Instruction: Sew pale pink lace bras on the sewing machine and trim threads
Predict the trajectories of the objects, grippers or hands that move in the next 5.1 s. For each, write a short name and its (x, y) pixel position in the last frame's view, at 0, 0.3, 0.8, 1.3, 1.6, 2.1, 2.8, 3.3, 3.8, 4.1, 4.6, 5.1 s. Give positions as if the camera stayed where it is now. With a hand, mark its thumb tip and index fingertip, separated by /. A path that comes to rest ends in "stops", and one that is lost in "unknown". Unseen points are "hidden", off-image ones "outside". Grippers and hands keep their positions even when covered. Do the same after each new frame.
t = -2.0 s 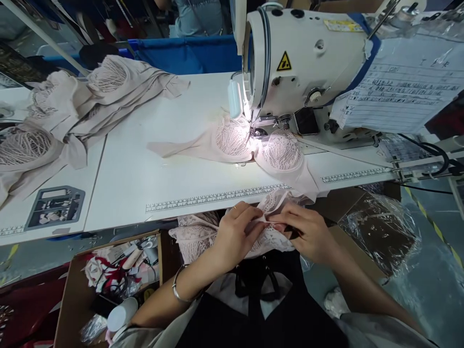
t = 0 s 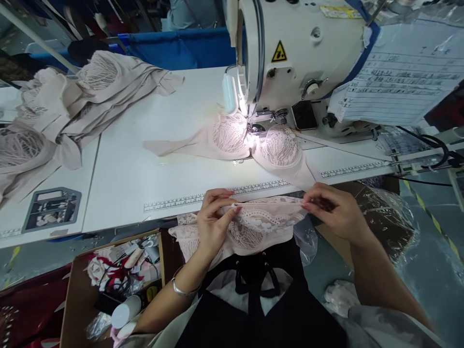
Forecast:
pale pink lace bra: (261, 221) (279, 236) (283, 229) (288, 229) (288, 228) (289, 230) (293, 229) (292, 231) (289, 232) (288, 231) (278, 231) (286, 253)
black thread snips: (323, 204) (329, 213) (321, 213) (328, 206) (328, 205) (325, 207) (334, 209) (348, 210) (308, 208) (313, 208) (322, 233) (401, 249)
left hand: (240, 204)/(239, 203) (270, 239)/(271, 212) (285, 220)/(279, 228) (284, 220)/(278, 228) (284, 219)/(275, 227) (285, 219)/(272, 229) (282, 219)/(272, 227) (296, 214)/(295, 216) (297, 216)/(298, 216) (294, 214)/(297, 216) (273, 194)/(278, 188) (225, 233)/(247, 237)
right hand: (303, 202)/(307, 208) (301, 222)/(308, 227) (297, 216)/(299, 212) (303, 211)/(303, 216) (302, 208)/(305, 212) (300, 211)/(304, 211) (301, 206)/(314, 204) (323, 199)/(312, 213) (292, 211)/(292, 207) (294, 203)/(297, 202) (307, 244)/(317, 245) (360, 263)/(327, 251)

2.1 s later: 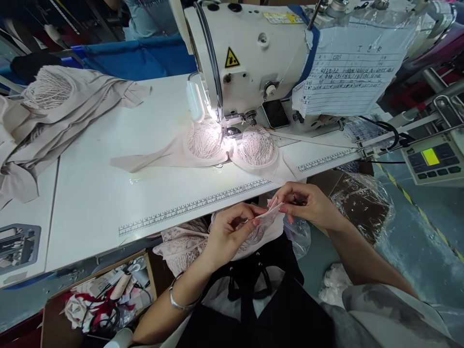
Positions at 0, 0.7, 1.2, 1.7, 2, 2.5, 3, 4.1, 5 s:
pale pink lace bra: (265, 229) (267, 228) (266, 230) (265, 232) (264, 231) (258, 232) (261, 253) (205, 232) (205, 232)
black thread snips: (299, 200) (306, 201) (317, 200) (285, 204) (289, 203) (302, 225) (364, 229) (265, 129) hidden
left hand: (263, 218)/(254, 230) (262, 218)/(252, 228) (274, 211)/(274, 213) (275, 213)/(277, 213) (273, 212)/(276, 213) (251, 196)/(256, 188) (202, 244)/(226, 244) (217, 154)/(220, 161) (211, 146)/(221, 147)
right hand: (277, 208)/(281, 207) (277, 203)/(290, 199) (294, 194)/(288, 208) (269, 209)/(271, 205) (271, 201)/(274, 200) (288, 239)/(300, 237) (329, 250)/(308, 242) (242, 133)/(245, 133) unknown

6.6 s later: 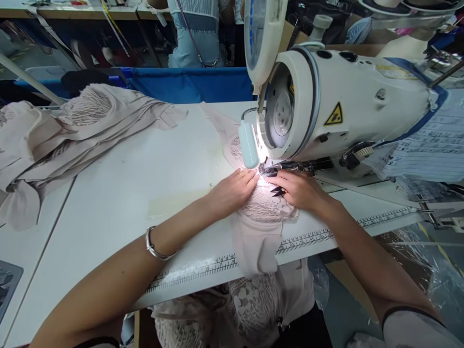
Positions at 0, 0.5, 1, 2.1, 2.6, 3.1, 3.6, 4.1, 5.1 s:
pale pink lace bra: (257, 186) (253, 179) (244, 175) (231, 167) (231, 166) (229, 163) (228, 163) (222, 154) (220, 150)
pale pink lace bra: (18, 140) (18, 140) (18, 140) (18, 140) (18, 140) (18, 140) (18, 140) (18, 140) outside
black thread snips: (278, 191) (287, 190) (286, 197) (285, 198) (284, 199) (285, 196) (289, 198) (286, 194) (299, 218)
left hand: (246, 184)/(257, 176) (267, 200)/(264, 205) (260, 190)/(261, 192) (251, 185)/(255, 190) (254, 187)/(252, 194) (257, 189)/(258, 190) (255, 193)/(262, 189) (249, 183)/(259, 180) outside/(6, 140)
right hand: (286, 186)/(264, 182) (285, 186)/(269, 185) (280, 186)/(266, 191) (278, 186)/(264, 190) (277, 186)/(268, 192) (274, 188)/(268, 192) (284, 187)/(273, 196) (288, 184)/(273, 192) (301, 215)/(284, 215)

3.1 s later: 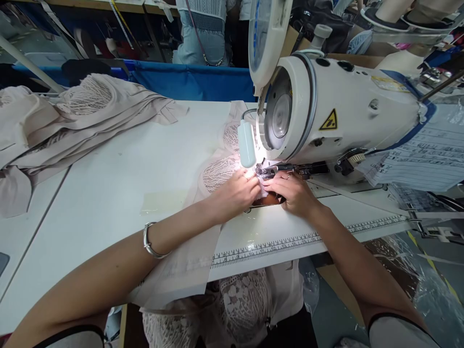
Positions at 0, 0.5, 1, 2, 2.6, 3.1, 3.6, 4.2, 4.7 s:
pale pink lace bra: (226, 162) (225, 162) (221, 152) (219, 149) stops
pale pink lace bra: (16, 121) (16, 121) (16, 121) outside hidden (200, 255) (262, 256) (257, 276) (271, 289)
black thread snips: (280, 198) (284, 200) (281, 196) (292, 220) (292, 221) (292, 231) (292, 243) (289, 247) (275, 240)
left hand: (253, 190)/(254, 191) (250, 193)/(258, 190) (245, 183)/(256, 180) outside/(0, 124) unknown
right hand: (270, 190)/(263, 193) (279, 189)/(269, 198) (284, 186)/(269, 194) (295, 217)/(277, 217) (291, 215)/(276, 217) (225, 259)/(223, 240) (283, 238)/(290, 249) (274, 248)/(274, 258) (257, 238)/(275, 248)

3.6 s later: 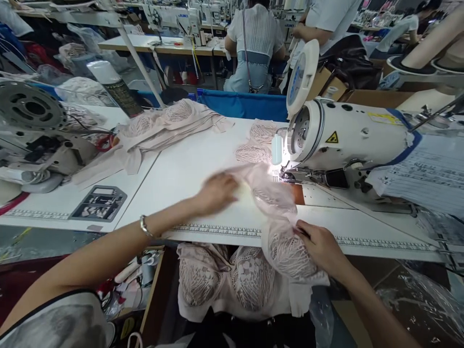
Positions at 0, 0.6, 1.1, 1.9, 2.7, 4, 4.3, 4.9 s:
pale pink lace bra: (278, 217) (270, 224) (276, 225) (269, 218) (262, 218) (289, 216) stops
black thread snips: (302, 233) (298, 230) (288, 219) (269, 219) (264, 228) (294, 188) (292, 189) (287, 195)
left hand: (236, 197)/(241, 189) (258, 225)/(253, 239) (269, 226)/(260, 239) unknown
right hand: (295, 228)/(300, 238) (286, 227)/(285, 236) (275, 211)/(287, 229) (264, 216)/(270, 223) (261, 228)/(264, 228) (291, 187)/(290, 188) (286, 188)/(287, 190) (288, 188)/(284, 190)

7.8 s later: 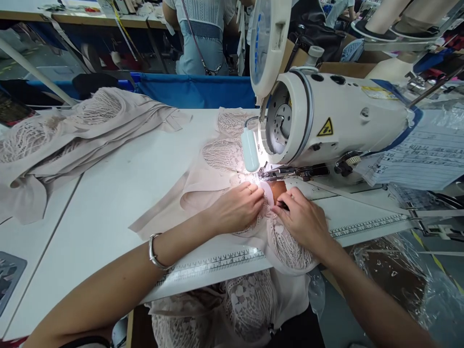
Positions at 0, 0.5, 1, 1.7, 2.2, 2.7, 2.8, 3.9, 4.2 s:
pale pink lace bra: (223, 148) (223, 148) (223, 148) (223, 148) (223, 148) (223, 148) (223, 148) (188, 137) (155, 130)
pale pink lace bra: (266, 222) (270, 216) (267, 208) (267, 204) (269, 207) (269, 202) stops
black thread snips: (282, 205) (282, 205) (278, 199) (278, 194) (290, 211) (285, 202) (284, 201) (237, 209) (222, 211)
left hand: (261, 209)/(257, 204) (266, 211)/(263, 205) (266, 212)/(263, 198) (265, 209)/(263, 193) (268, 208)/(262, 197) (263, 201)/(260, 193) (262, 199)/(259, 192) (133, 79)/(176, 102) (53, 76)/(121, 74)
right hand: (271, 203)/(277, 206) (284, 204)/(268, 187) (284, 197)/(264, 185) (286, 189)/(265, 183) (295, 200)/(273, 196) (289, 194)/(267, 192) (288, 194)/(267, 191) (248, 242)/(245, 250) (216, 192)/(218, 226)

